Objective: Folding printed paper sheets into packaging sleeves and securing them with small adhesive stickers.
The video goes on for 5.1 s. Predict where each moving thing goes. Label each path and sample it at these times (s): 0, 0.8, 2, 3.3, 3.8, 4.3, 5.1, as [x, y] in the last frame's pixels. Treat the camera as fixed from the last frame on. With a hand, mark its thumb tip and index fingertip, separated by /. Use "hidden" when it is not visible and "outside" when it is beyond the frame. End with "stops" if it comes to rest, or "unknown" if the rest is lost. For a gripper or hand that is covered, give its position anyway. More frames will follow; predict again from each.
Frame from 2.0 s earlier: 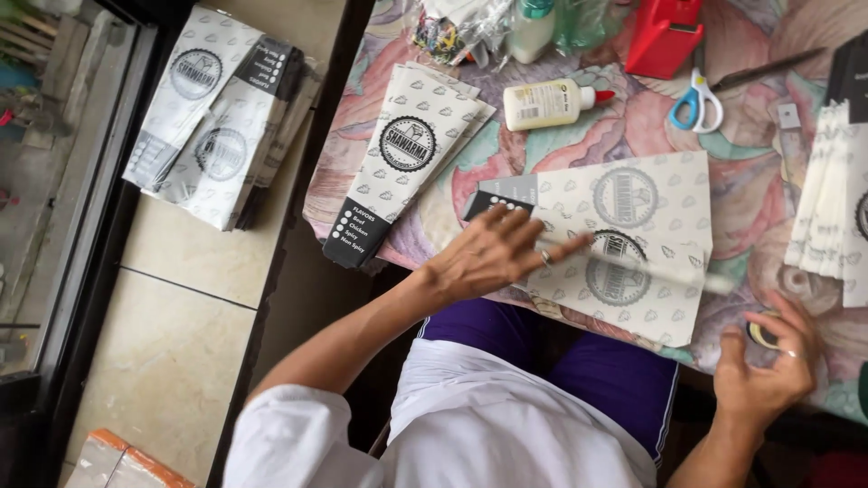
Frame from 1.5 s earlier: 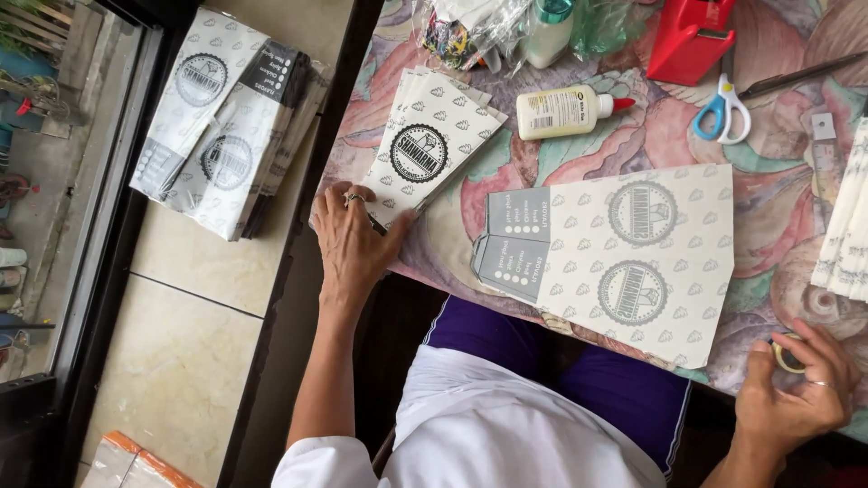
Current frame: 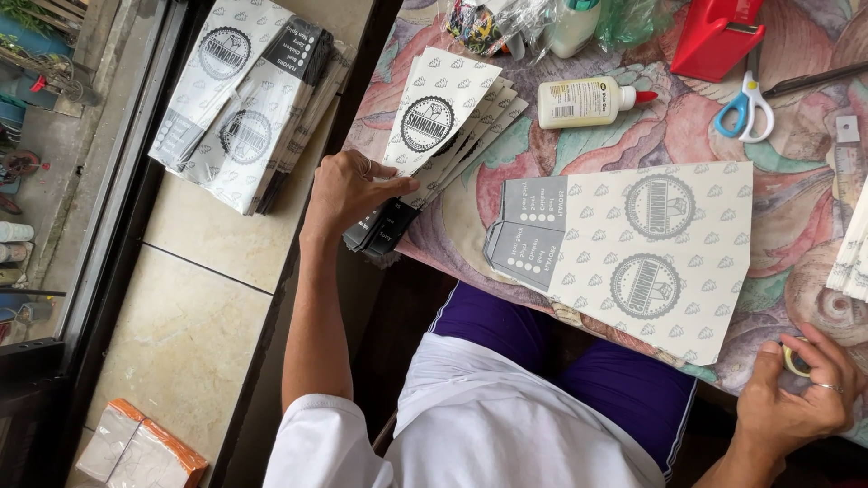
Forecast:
folded printed paper sleeve: [423, 133] [427, 133] [430, 140] [431, 150] stops
printed shawarma paper sheet: [633, 247] [633, 247] [633, 247] [648, 238] stops
left hand: [418, 184]/[395, 189] [408, 184]/[397, 175] [427, 199]/[395, 169] [585, 301]/[582, 303] [584, 300]/[570, 307] [595, 300]/[570, 302] [585, 300]/[577, 292]
right hand: [775, 343]/[782, 340] [776, 341]/[783, 340] [781, 341]/[813, 333] [629, 325]/[639, 319] [628, 327]/[639, 320] [634, 313]/[638, 317] [604, 303]/[609, 305]

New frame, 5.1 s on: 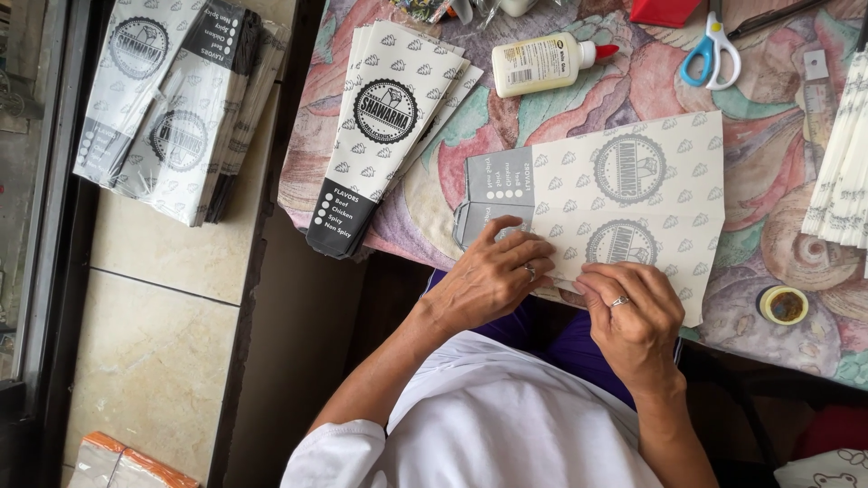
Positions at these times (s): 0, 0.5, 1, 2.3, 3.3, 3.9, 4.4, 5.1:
left hand: [556, 276]/[548, 268] [524, 268]/[520, 254] [518, 270]/[514, 256] [513, 261]/[515, 253] [480, 253]/[487, 249] stops
right hand: [576, 276]/[581, 278] [578, 275]/[583, 277] [578, 276]/[584, 278] [572, 280]/[577, 280] [535, 273]/[540, 268] stops

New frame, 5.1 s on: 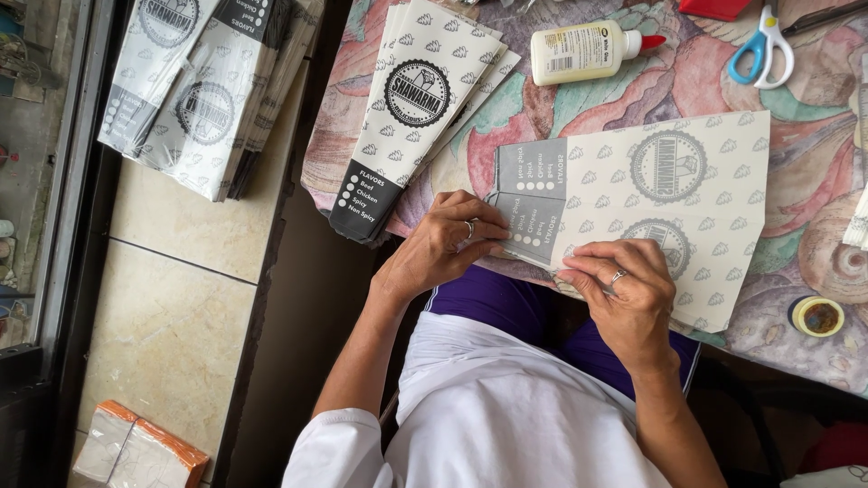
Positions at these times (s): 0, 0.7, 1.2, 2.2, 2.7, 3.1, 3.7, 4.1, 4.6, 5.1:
left hand: [505, 247]/[507, 238] [509, 234]/[508, 234] [501, 242]/[504, 240] [508, 230]/[500, 233] [509, 230]/[501, 233] [508, 231]/[503, 233] [520, 250]/[538, 243] [510, 273]/[557, 257] [546, 307]/[575, 267] [544, 317]/[592, 270]
right hand: [559, 267]/[566, 260] [557, 265]/[565, 261] [560, 265]/[563, 264] [566, 250]/[574, 258] [569, 251]/[573, 256] [570, 252]/[572, 257] [569, 253]/[570, 254] [602, 272]/[612, 279] [616, 275]/[622, 276] [613, 271]/[619, 278]

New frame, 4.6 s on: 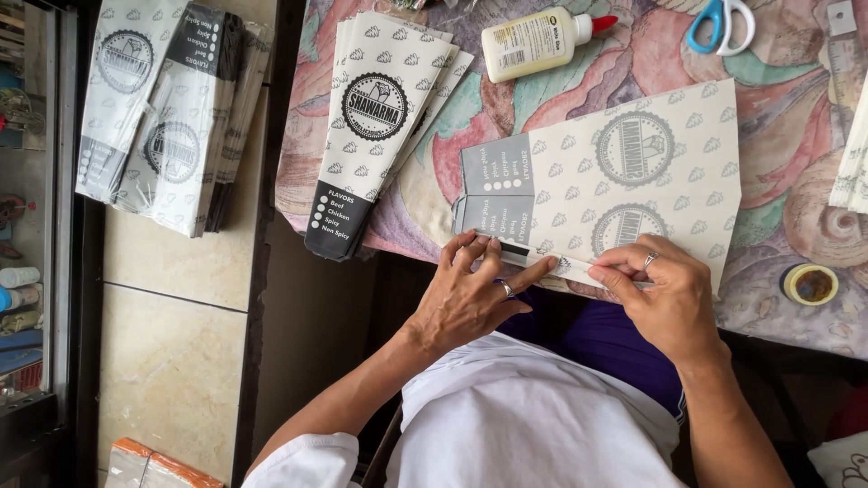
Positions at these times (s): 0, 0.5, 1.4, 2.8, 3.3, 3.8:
small yellow tape roll: [811, 285] [811, 285] [811, 285] [811, 285] [618, 288] [648, 290]
left hand: [532, 304]/[551, 262] [532, 313]/[568, 265] [498, 269]/[586, 267] [495, 269]/[585, 266] [517, 305]/[577, 262] [520, 304]/[576, 260]
right hand: [594, 267]/[600, 267] [593, 262]/[599, 268] [624, 268]/[637, 277] [740, 293]/[739, 284] [598, 298]/[611, 293] [623, 300]/[645, 294]

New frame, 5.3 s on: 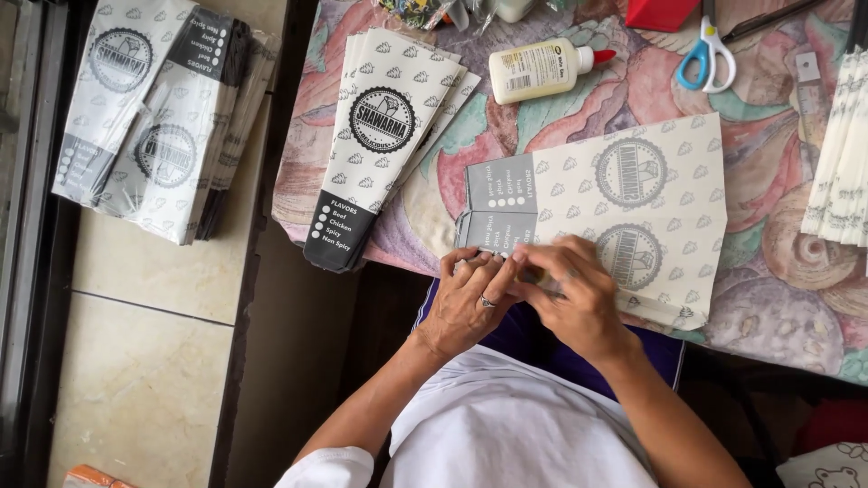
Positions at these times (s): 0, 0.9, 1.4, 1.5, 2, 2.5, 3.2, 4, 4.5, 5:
small yellow tape roll: [529, 272] [514, 260] [469, 247] [435, 234] hidden hidden [422, 223] stops
left hand: [522, 283]/[519, 253] [535, 300]/[530, 255] [476, 261]/[480, 246] [448, 240]/[440, 229] [511, 268]/[503, 253] [510, 277]/[510, 263] [481, 259]/[482, 257] [485, 247]/[496, 248] [544, 306]/[534, 264] [548, 300]/[531, 262]
right hand: [501, 280]/[518, 259] [543, 294]/[558, 274] [563, 286]/[563, 285] [563, 287]/[562, 283] [564, 281]/[560, 286] [566, 286]/[562, 291] [563, 296]/[564, 279] [559, 285]/[568, 277] [567, 279]/[569, 277] unknown

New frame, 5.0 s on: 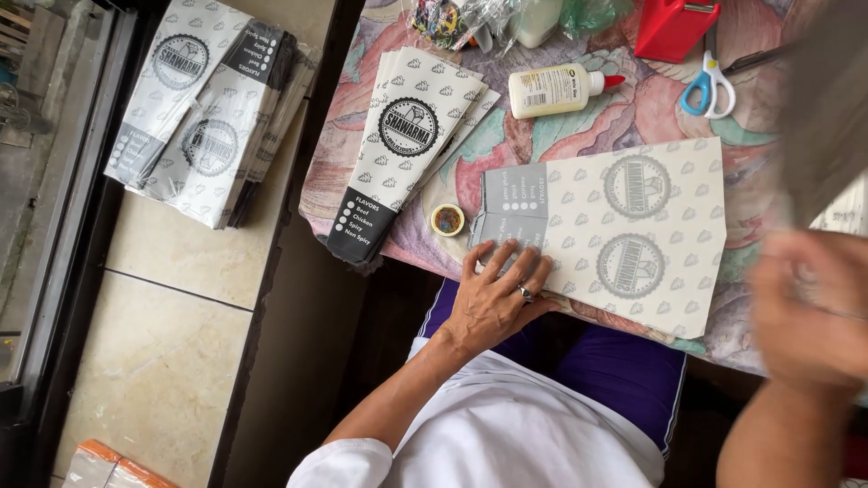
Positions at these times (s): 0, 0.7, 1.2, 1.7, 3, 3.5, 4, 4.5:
printed shawarma paper sheet: [619, 229] [623, 224] [625, 226] [620, 247] [621, 257] [624, 258] [615, 253] [613, 254]
left hand: [563, 301]/[549, 264] [577, 301]/[561, 240] [577, 301]/[560, 243] [577, 306]/[560, 249] [532, 223]/[533, 227] [536, 216]/[538, 228] [525, 228]/[524, 237] [536, 230]/[548, 235]

